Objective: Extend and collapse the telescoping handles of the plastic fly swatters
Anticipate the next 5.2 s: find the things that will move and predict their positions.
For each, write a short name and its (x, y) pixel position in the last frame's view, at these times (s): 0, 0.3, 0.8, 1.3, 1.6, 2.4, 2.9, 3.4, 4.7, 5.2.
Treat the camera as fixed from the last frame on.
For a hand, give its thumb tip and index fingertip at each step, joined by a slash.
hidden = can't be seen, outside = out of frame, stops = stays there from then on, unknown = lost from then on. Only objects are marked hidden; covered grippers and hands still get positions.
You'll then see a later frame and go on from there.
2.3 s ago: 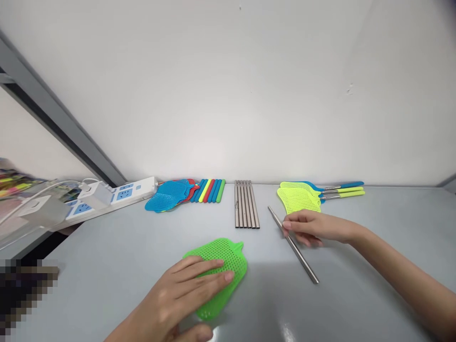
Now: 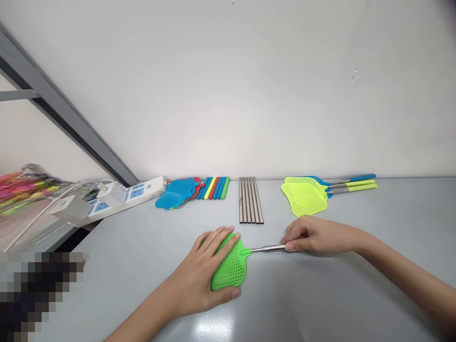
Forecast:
green plastic fly swatter head: (222, 261) (214, 260) (212, 262) (211, 266) (211, 266) (212, 269) (213, 261) (213, 259) (222, 272) (218, 276)
silver telescoping handle rod: (292, 246) (282, 245) (280, 247) (279, 251) (279, 252) (281, 256) (280, 253) (280, 252) (299, 269) (301, 267)
left hand: (238, 291)/(242, 237) (235, 281)/(238, 233) (232, 264)/(236, 236) (230, 262)/(236, 247) (230, 265)/(238, 239) (229, 270)/(242, 245) (223, 263)/(233, 247) (223, 258)/(231, 241) (228, 259)/(235, 248) (225, 257)/(231, 243)
right hand: (289, 248)/(307, 255) (277, 246)/(286, 258) (279, 250)/(298, 253) (280, 251)/(298, 257) (283, 251)/(286, 262) (274, 251)/(283, 268) (274, 249)/(281, 265) (274, 249)/(280, 265) (295, 278)/(291, 275) (325, 261)/(299, 250)

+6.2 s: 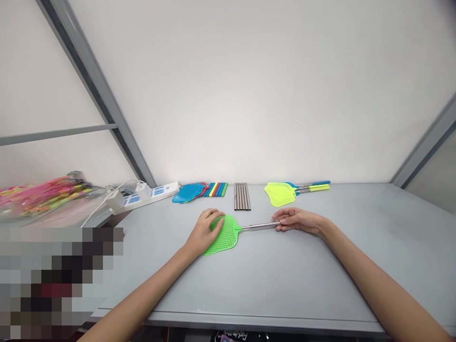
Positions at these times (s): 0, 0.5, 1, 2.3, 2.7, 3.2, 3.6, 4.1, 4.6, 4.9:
green plastic fly swatter head: (220, 234) (220, 235) (220, 235) (219, 233) (219, 230) (219, 228) (219, 222) (217, 227) stops
silver telescoping handle rod: (269, 225) (269, 224) (269, 225) (269, 224) (267, 222) (267, 221) (267, 216) (266, 220) stops
left hand: (222, 221)/(226, 218) (221, 221)/(225, 217) (213, 216)/(217, 214) (212, 215)/(215, 215) (213, 216)/(216, 216) (213, 216)/(214, 215) (209, 212)/(201, 205) (215, 218)/(217, 216) stops
right hand: (283, 223)/(275, 218) (282, 222)/(275, 218) (281, 221)/(274, 218) (281, 219)/(274, 216) (282, 221)/(275, 216) (281, 219)/(273, 217) (282, 216)/(274, 214) (279, 219)/(272, 221) (276, 217)/(273, 226) (276, 215)/(279, 229)

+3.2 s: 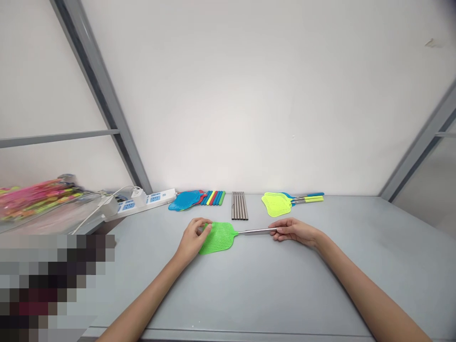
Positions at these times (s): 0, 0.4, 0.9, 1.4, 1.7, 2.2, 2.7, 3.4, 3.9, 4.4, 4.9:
left hand: (211, 225)/(213, 224) (207, 221)/(200, 214) (214, 227)/(215, 225) (214, 225)/(215, 223) (216, 225)/(215, 223) (213, 223)/(217, 223) (215, 227)/(221, 228) (221, 236)/(226, 232) stops
right hand: (278, 230)/(271, 227) (280, 226)/(272, 224) (277, 229)/(270, 231) (274, 227)/(271, 237) (274, 225)/(277, 240) (273, 225)/(271, 236) (273, 236)/(274, 245) stops

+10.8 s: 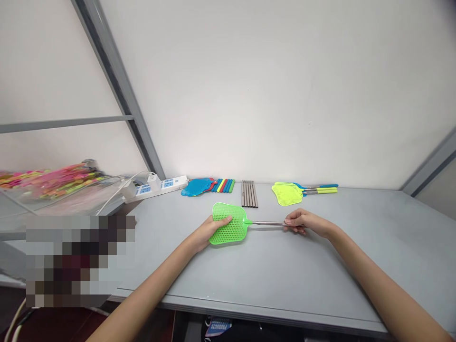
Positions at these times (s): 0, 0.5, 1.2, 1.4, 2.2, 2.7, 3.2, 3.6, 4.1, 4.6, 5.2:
right hand: (286, 223)/(292, 232) (286, 224)/(288, 233) (280, 221)/(283, 233) (281, 221)/(285, 235) (280, 220)/(284, 235) (281, 220)/(283, 235) (280, 225)/(282, 232) (279, 221)/(284, 229) (278, 222)/(280, 232) stops

